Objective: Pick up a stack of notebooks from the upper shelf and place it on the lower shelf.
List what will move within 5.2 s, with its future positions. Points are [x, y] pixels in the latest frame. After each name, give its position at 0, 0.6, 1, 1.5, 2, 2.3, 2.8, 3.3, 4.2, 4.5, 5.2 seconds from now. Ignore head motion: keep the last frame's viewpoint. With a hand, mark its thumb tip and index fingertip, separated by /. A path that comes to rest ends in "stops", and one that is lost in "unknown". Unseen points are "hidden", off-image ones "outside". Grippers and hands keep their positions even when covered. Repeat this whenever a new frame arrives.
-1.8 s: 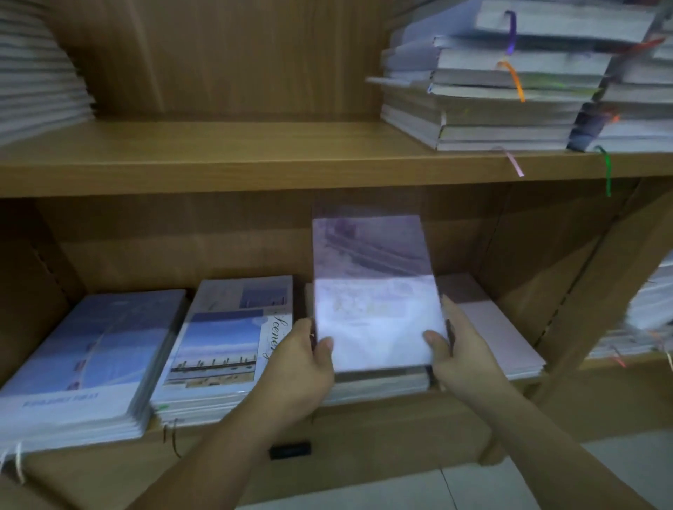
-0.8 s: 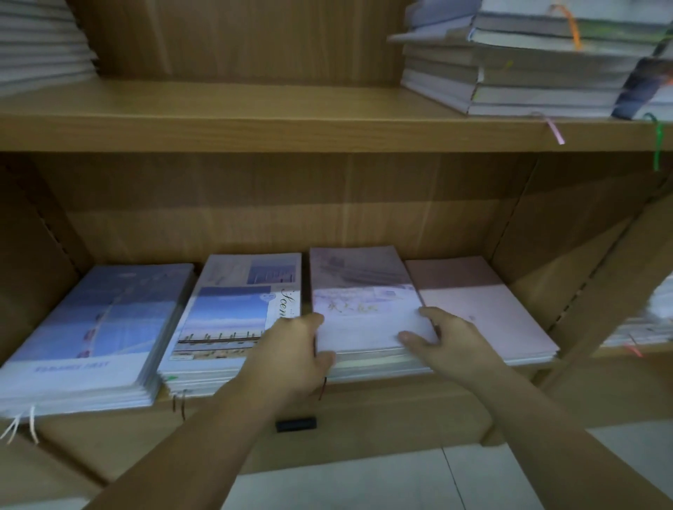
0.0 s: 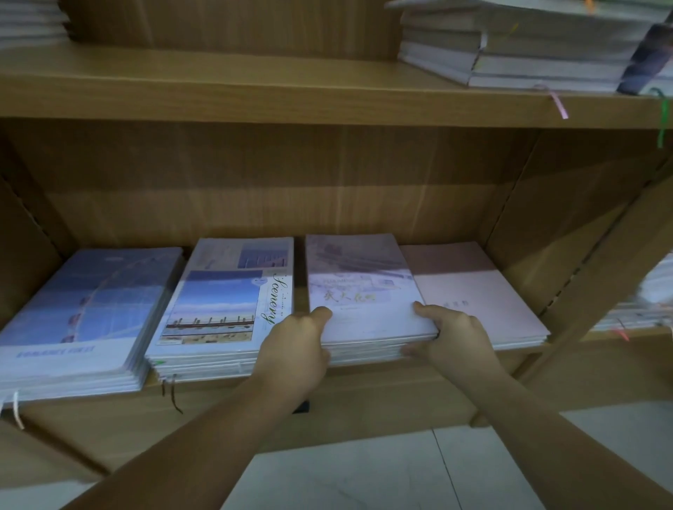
pale lilac illustrated notebook stack: [364, 288] [364, 289] [372, 335] stops
purple "Pursuing Dreams" notebook stack: hidden hidden outside outside outside outside outside outside outside outside [235, 2]
left hand: [322, 345]/[327, 315] [330, 343]/[329, 319] [304, 379]/[306, 359] outside unknown
right hand: [401, 351]/[416, 303] [405, 349]/[416, 301] [383, 367]/[396, 317] outside unknown

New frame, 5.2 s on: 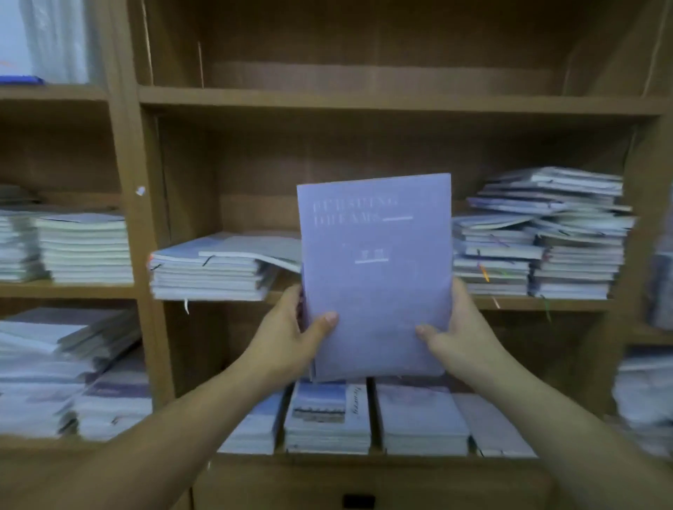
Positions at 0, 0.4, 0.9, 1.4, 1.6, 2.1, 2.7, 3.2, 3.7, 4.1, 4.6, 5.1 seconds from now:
purple "Pursuing Dreams" notebook stack: [376, 277] [438, 377] [434, 368] [430, 371] stops
left hand: [334, 310]/[319, 283] [394, 392]/[385, 365] [399, 381]/[383, 359] [396, 387]/[379, 354] [398, 382]/[382, 351] [405, 396]/[392, 359] [399, 381]/[395, 363] [397, 379]/[390, 369] [395, 379]/[380, 358] [400, 398]/[386, 375] [390, 411]/[383, 382] [391, 409]/[387, 385]
right hand: [418, 324]/[427, 274] [466, 411]/[480, 377] [458, 394]/[468, 364] [451, 398]/[462, 365] [455, 394]/[465, 362] [448, 397]/[460, 367] [449, 383]/[468, 353] [447, 383]/[468, 352] [445, 382]/[465, 354] [443, 394]/[459, 365] [452, 410]/[463, 379] [454, 416]/[461, 389]

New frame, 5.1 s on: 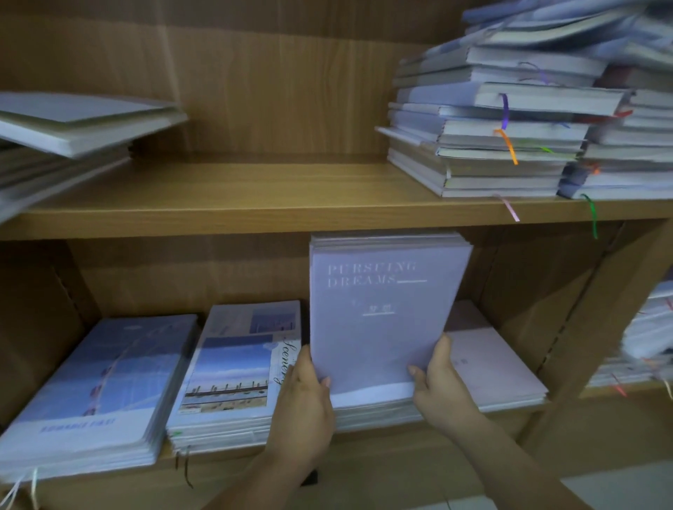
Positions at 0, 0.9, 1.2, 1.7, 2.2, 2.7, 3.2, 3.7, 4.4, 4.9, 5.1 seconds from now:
purple "Pursuing Dreams" notebook stack: [383, 315] [494, 360] [496, 345] [489, 345] [491, 352] [485, 356] [487, 357] [480, 347] stops
left hand: [325, 375]/[320, 340] [458, 387]/[456, 409] [465, 361]/[465, 382] [469, 356]/[468, 377] [476, 399]/[448, 362] [479, 420]/[443, 369] [473, 414]/[445, 373] [454, 395]/[428, 361] [467, 398]/[446, 371] [462, 404]/[449, 378] [456, 407]/[448, 377]
right hand: [414, 371]/[423, 333] [568, 386]/[559, 367] [576, 357]/[560, 356] [550, 354]/[560, 344] [537, 383]/[557, 372] [543, 406]/[548, 381] [528, 420]/[546, 374] [518, 400]/[538, 371] [526, 396]/[549, 367] [524, 393]/[545, 367] [527, 402]/[543, 373]

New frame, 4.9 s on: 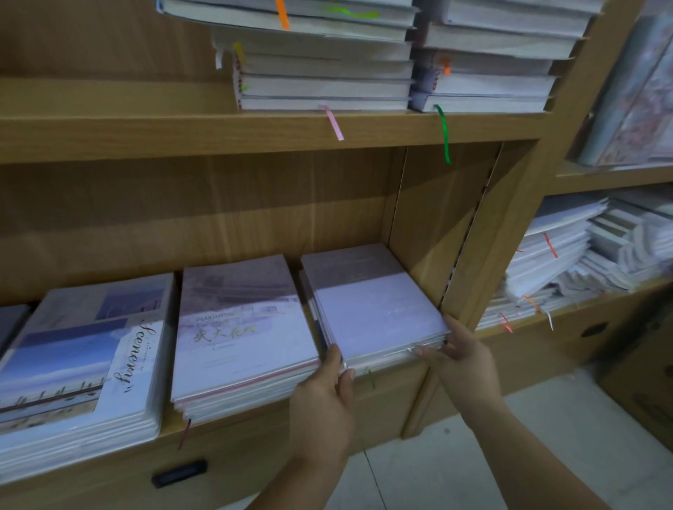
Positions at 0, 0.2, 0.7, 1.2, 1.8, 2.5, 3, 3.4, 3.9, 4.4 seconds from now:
left hand: [347, 368]/[336, 342] [343, 371]/[336, 341] [344, 367]/[340, 344] [351, 371]/[350, 369] [352, 373]/[345, 351] [311, 396]/[315, 371] outside unknown
right hand: [411, 347]/[437, 316] [416, 355]/[434, 323] [418, 356]/[437, 317] [414, 358]/[438, 329] [417, 351]/[427, 336] [433, 345]/[433, 329] outside unknown

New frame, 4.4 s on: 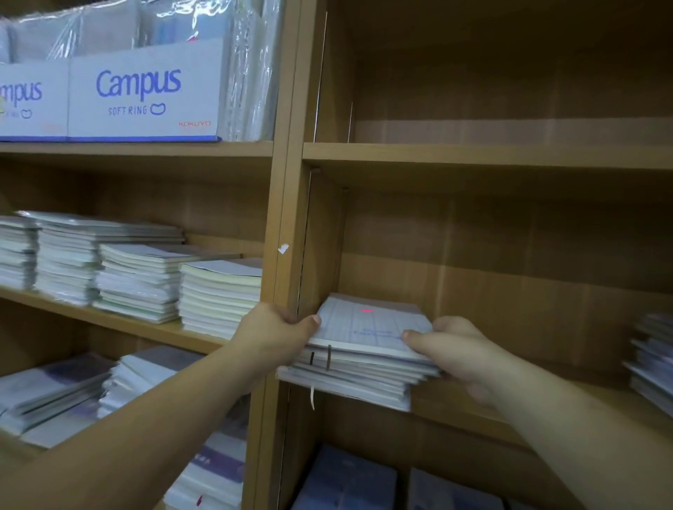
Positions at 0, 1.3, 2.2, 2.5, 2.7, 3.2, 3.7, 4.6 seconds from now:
plaid "Good Fortune" notebook stack: [368, 332] outside outside outside outside outside outside [343, 509]
left hand: [318, 314]/[305, 340] outside outside/[441, 488] outside outside outside outside outside/[283, 507]
right hand: [400, 331]/[411, 333] outside outside outside outside outside outside outside

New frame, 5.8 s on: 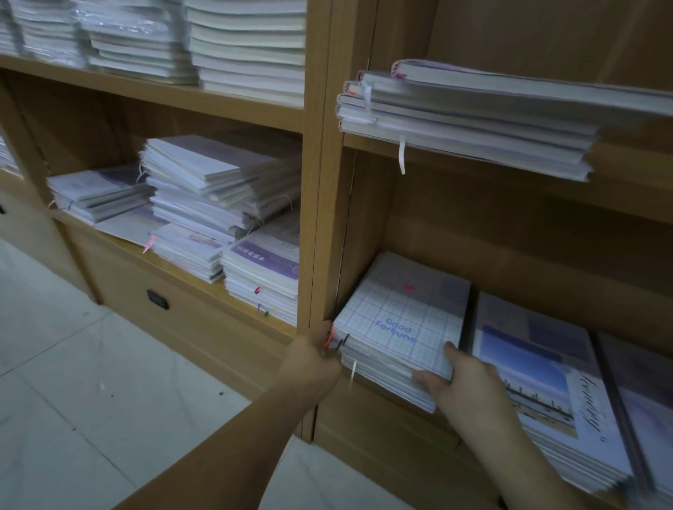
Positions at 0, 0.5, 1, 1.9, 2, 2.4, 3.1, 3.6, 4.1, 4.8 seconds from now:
plaid "Good Fortune" notebook stack: [402, 313] [400, 311] [403, 316] [452, 330] stops
white and pink "Free Verse" notebook stack: [500, 100] [500, 100] [500, 100] [500, 100] [500, 100] [500, 100] [510, 60] [516, 78] [554, 81] [661, 191]
left hand: [334, 350]/[350, 338] [339, 345]/[357, 325] [327, 350]/[352, 341] [307, 404]/[314, 408] [310, 396]/[319, 404] [386, 252]/[406, 235] [453, 41]/[392, 33] [416, 34]/[407, 41] [468, 43]/[469, 69] [632, 263]/[589, 191]
right hand: [414, 361]/[449, 331] [418, 365]/[448, 335] [428, 367]/[442, 342] [420, 399]/[431, 383] [426, 406]/[440, 402] [606, 294]/[628, 325] outside/[609, 98] [640, 76]/[644, 86] outside outside

